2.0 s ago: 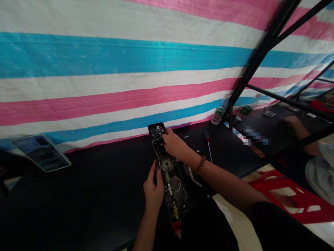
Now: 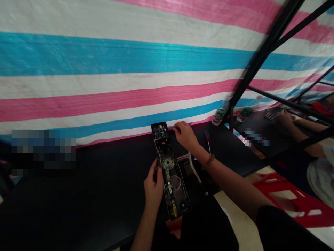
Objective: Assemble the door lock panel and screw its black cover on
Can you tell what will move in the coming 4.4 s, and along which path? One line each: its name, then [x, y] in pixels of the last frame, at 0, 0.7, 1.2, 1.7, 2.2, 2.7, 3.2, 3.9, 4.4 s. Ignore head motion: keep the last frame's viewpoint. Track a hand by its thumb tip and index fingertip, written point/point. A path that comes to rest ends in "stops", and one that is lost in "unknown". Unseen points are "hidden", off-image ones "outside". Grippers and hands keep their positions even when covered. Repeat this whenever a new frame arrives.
left hand: [160, 168]/[156, 160] [160, 168]/[157, 160] [160, 168]/[156, 160] [158, 168]/[157, 160] [162, 167]/[157, 161] [162, 168]/[158, 162] [162, 172]/[158, 167] [155, 144]/[159, 149] [155, 145]/[160, 151]
right hand: [175, 128]/[173, 129] [179, 134]/[178, 133] [156, 140]/[155, 141] [146, 141]/[143, 142] [160, 152]/[159, 151] [152, 147]/[152, 148] [145, 166]/[144, 169] [171, 134]/[167, 130] unknown

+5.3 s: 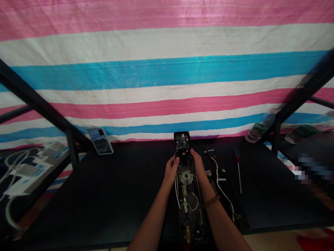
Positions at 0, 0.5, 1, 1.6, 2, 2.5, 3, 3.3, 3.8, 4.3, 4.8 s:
left hand: [178, 157]/[182, 157] [166, 156]/[182, 156] [178, 157]/[181, 156] [179, 158]/[181, 157] [176, 155]/[181, 160] [175, 156]/[178, 157] [171, 157]/[179, 158] [173, 157]/[180, 159] [177, 157]/[179, 157] [178, 158]/[177, 154] [175, 157]/[174, 150]
right hand: [191, 149]/[186, 152] [191, 149]/[186, 153] [191, 149]/[186, 153] [191, 150]/[187, 152] [191, 150]/[190, 145] [178, 162]/[175, 157] [177, 163]/[175, 158] [177, 164]/[176, 163] [179, 161]/[178, 164] [178, 162]/[178, 164] [180, 159]/[178, 160]

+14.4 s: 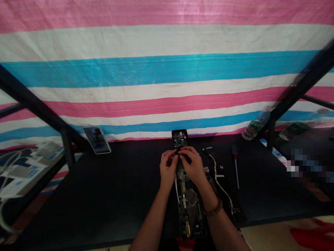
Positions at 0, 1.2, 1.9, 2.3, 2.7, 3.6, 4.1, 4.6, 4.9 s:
right hand: [182, 156]/[178, 154] [177, 160]/[176, 161] stops

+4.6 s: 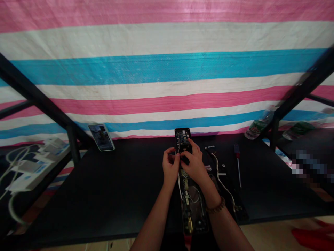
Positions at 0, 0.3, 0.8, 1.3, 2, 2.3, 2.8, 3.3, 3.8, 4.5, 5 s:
right hand: [181, 159]/[180, 158] [182, 159]/[180, 161] [182, 159]/[180, 160] [183, 160]/[187, 141] [181, 160]/[180, 157] [181, 160]/[179, 159] stops

